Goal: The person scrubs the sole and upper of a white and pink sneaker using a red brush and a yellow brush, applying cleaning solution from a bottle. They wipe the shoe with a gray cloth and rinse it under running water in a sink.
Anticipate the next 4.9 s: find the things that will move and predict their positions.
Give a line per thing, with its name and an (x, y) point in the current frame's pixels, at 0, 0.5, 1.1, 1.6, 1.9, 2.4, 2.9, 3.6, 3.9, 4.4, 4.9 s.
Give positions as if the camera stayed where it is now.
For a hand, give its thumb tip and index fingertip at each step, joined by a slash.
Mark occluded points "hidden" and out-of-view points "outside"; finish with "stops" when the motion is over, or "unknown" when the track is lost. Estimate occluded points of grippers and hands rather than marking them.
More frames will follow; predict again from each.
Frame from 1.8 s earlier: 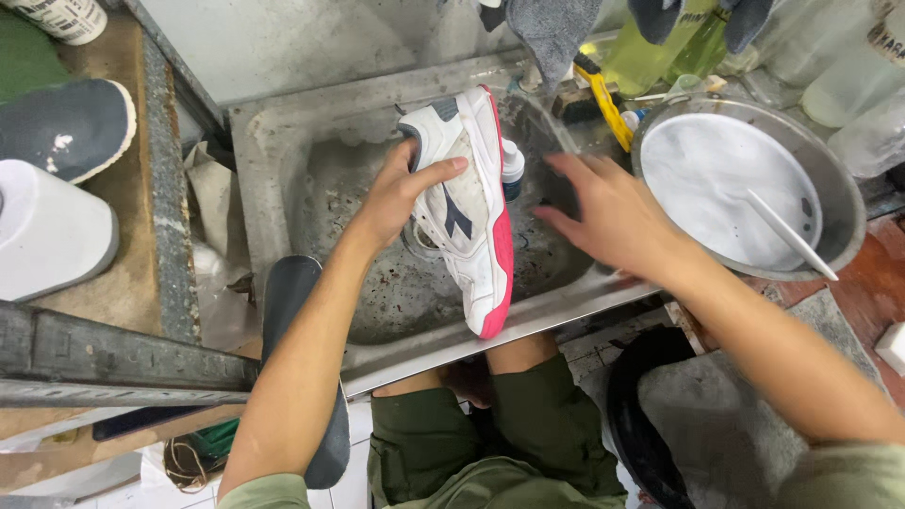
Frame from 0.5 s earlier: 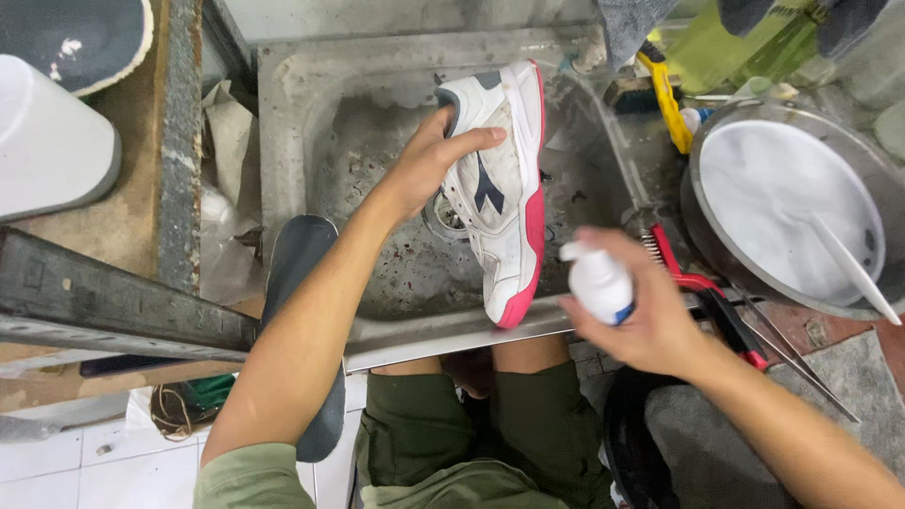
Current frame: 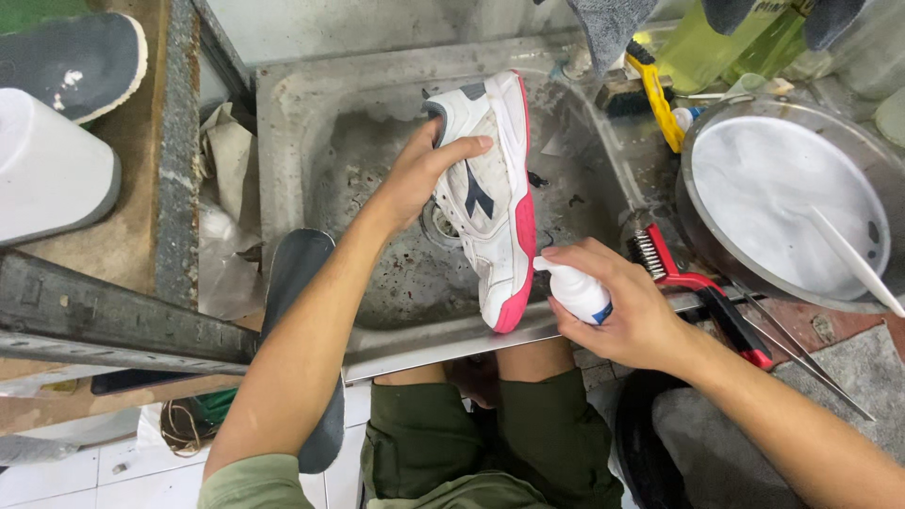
white pump bottle with blue label: (578, 291) (574, 300) (602, 183) (599, 118) (552, 184) (438, 229) (438, 229) (438, 229) hidden hidden hidden
yellow long-handled brush: (658, 100) (658, 100) (658, 100) (658, 100) (658, 100) (650, 86) (611, 84) (566, 111) (566, 111) (560, 123) (536, 138)
left hand: (506, 152)/(490, 136) (506, 150)/(489, 133) (501, 152)/(490, 133) (486, 151)/(486, 132) (487, 152)/(489, 136) (486, 153)/(483, 138) (486, 153)/(484, 137) (477, 154)/(469, 133) (478, 152)/(474, 131) (478, 151)/(471, 136) (478, 156)/(471, 138)
right hand: (554, 310)/(546, 260) (562, 310)/(532, 271) (576, 195)/(595, 118) (575, 134)/(614, 59) (547, 204)/(540, 157) (642, 136)/(680, 88) (675, 76)/(677, 58) (512, 171)/(518, 159) (508, 166)/(514, 158) (515, 151)/(523, 149) (562, 145)/(564, 148)

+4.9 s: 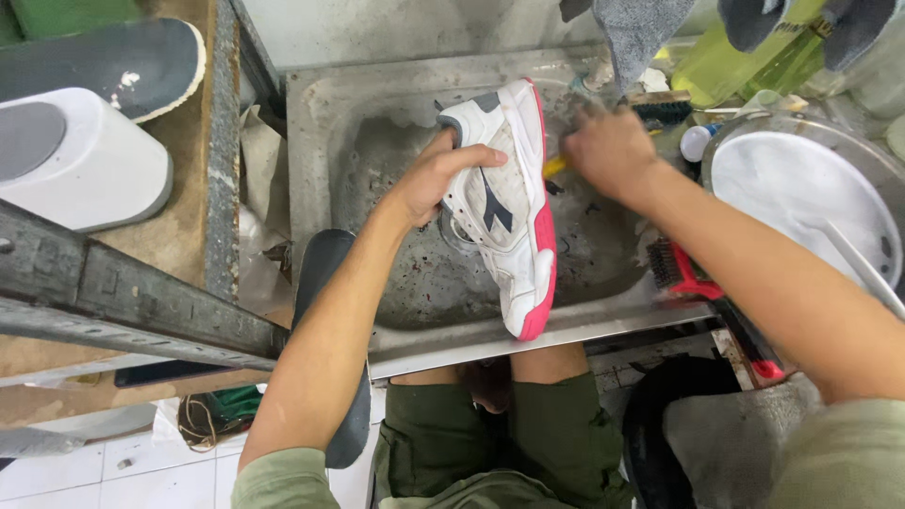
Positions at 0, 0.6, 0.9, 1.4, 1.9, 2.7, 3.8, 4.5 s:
white and pink sneaker: (508, 209) (498, 205) (505, 204) (509, 202) (514, 200) (520, 200) stops
yellow long-handled brush: (577, 153) (729, 198) (758, 152) (760, 157) (691, 178) (690, 120) (707, 110) (657, 139)
left hand: (513, 167)/(501, 149) (496, 159)/(501, 142) (517, 154)/(516, 133) (523, 151)/(526, 141) (525, 150)/(528, 145) (536, 150)/(537, 135) (541, 155)/(545, 144) (548, 161)/(555, 143)
right hand: (584, 159)/(585, 162) (734, 225)/(686, 180) (718, 214)/(759, 188) (709, 183)/(672, 166) (594, 316)/(621, 220) (573, 188)/(604, 205) (574, 172)/(601, 187) (556, 200)/(567, 222)

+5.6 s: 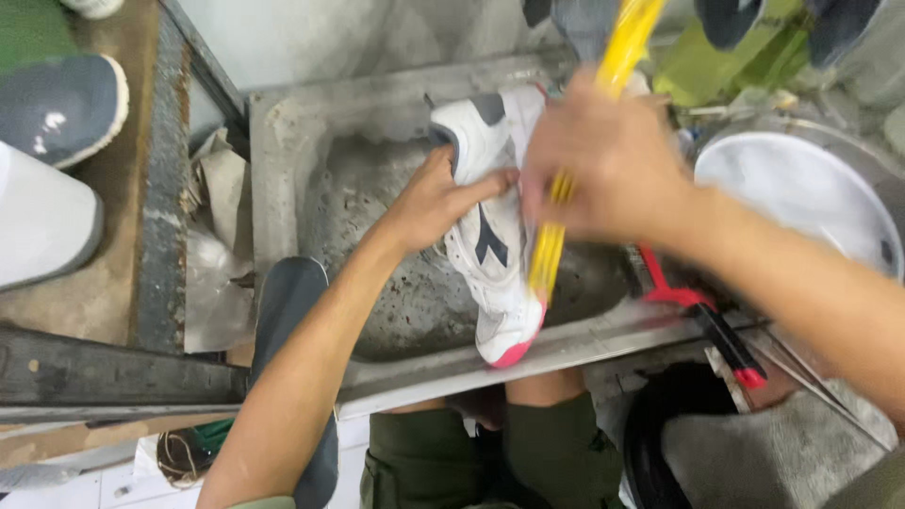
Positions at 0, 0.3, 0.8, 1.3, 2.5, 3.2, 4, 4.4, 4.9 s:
yellow long-handled brush: (587, 144) (582, 146) (612, 144) (626, 173) (589, 202) (634, 115) (652, 122) (592, 208) (625, 183)
left hand: (516, 179)/(525, 162) (514, 180)/(523, 154) (512, 176)/(520, 151) (509, 173)/(519, 152) (513, 177)/(518, 155) (516, 180)/(523, 165) (532, 181)/(509, 149) (530, 178)/(504, 151) (521, 181)/(507, 159)
right hand: (540, 161)/(558, 179) (531, 172)/(546, 185) (553, 172)/(570, 196) (549, 212)/(568, 242) (556, 191)/(556, 213) (584, 127)/(588, 148) (580, 144)/(602, 160) (538, 213)/(564, 225) (561, 199)/(589, 219)

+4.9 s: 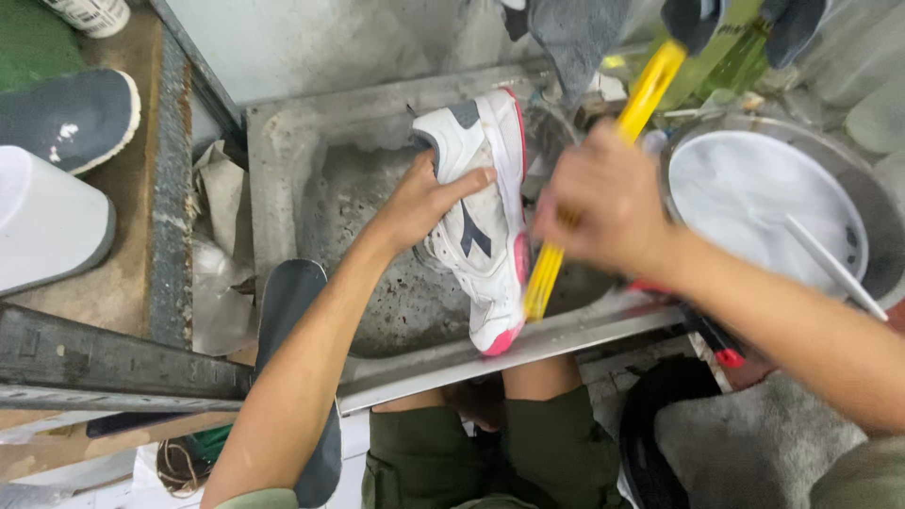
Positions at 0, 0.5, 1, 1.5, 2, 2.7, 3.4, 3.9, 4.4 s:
yellow long-handled brush: (601, 180) (609, 150) (588, 154) (575, 180) (593, 146) (566, 191) (590, 168) (559, 216) (746, 85)
left hand: (506, 181)/(493, 162) (508, 180)/(492, 162) (508, 179)/(496, 167) (519, 178)/(497, 162) (499, 181)/(496, 162) (511, 183)/(493, 162) (504, 175)/(483, 159) (503, 177)/(486, 161) (478, 176)/(484, 160)
right hand: (544, 197)/(570, 214) (543, 184)/(566, 200) (549, 166)/(567, 178) (532, 178)/(549, 189) (548, 158)/(560, 173) (517, 201)/(539, 212) (524, 202)/(553, 215) (525, 212)/(547, 222) (705, 98)/(720, 89)

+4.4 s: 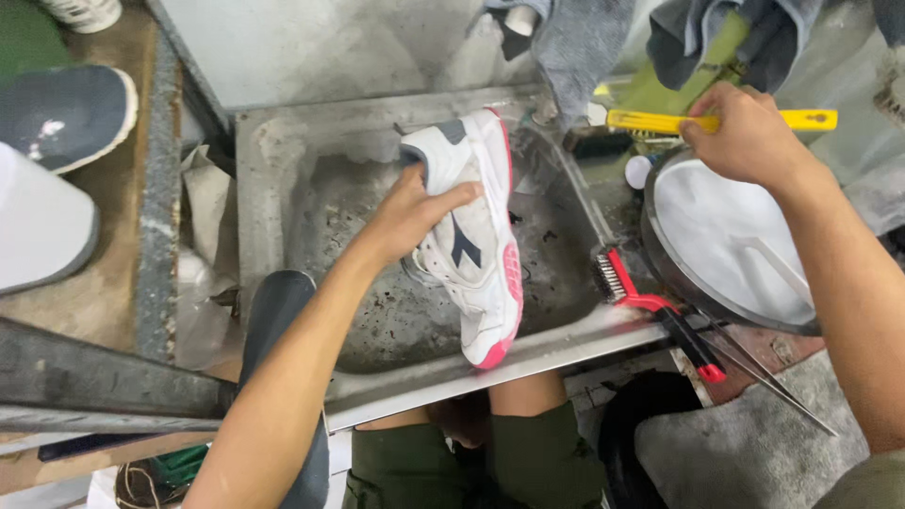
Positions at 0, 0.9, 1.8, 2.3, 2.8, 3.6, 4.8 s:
yellow long-handled brush: (721, 123) (808, 195) (786, 168) stops
gray cloth: (577, 48) (577, 48) (577, 48) (577, 48) (577, 42) (502, 327) (510, 320)
left hand: (478, 197)/(481, 181) (474, 198)/(472, 192) (470, 198)/(468, 187) (469, 196)/(465, 189) (476, 201)/(480, 191) (503, 205)/(485, 184) (516, 211)/(492, 183)
right hand: (683, 133)/(696, 125) (822, 210)/(803, 197) (775, 183)/(777, 159) (759, 178)/(771, 144) (606, 4)/(607, 1) (497, 224)/(512, 214) (528, 239)/(544, 229)

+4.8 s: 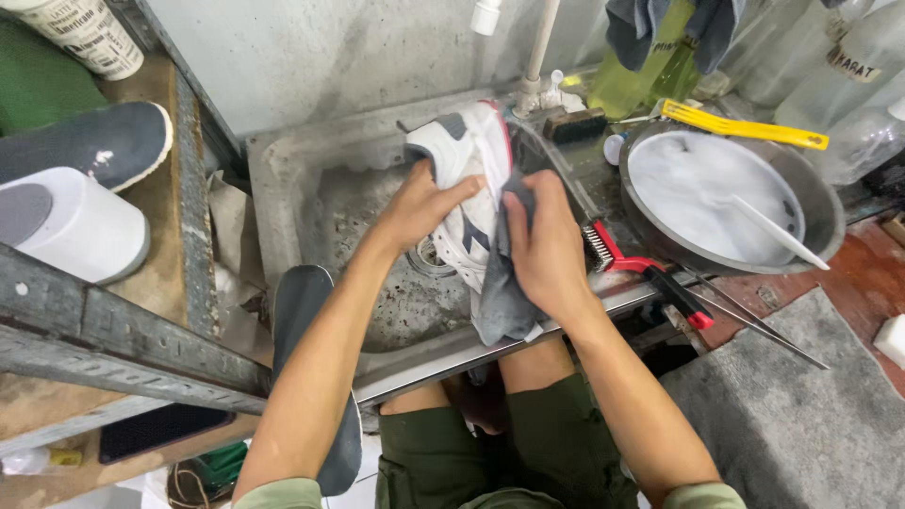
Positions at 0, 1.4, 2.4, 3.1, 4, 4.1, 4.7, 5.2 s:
white and pink sneaker: (468, 212) (469, 221) (462, 217) (422, 202) (436, 240) (444, 247) stops
white pump bottle with blue label: hidden hidden hidden hidden (552, 163) (564, 178) (521, 230) (522, 141)
gray cloth: (506, 283) (509, 379) (569, 18) (537, 20) stops
left hand: (499, 184)/(478, 166) (470, 181)/(473, 165) (455, 157)/(457, 150) (406, 145)/(401, 130) (434, 155)/(430, 164) (446, 161)/(445, 170) (454, 171)/(457, 180) (461, 166)/(461, 177)
right hand: (513, 208)/(526, 199) (501, 353)/(515, 355) (606, 14)/(618, 4) (510, 183)/(506, 154) (534, 173)/(549, 147) (544, 189)/(553, 155) (519, 252)/(483, 225) (509, 172)/(500, 110)

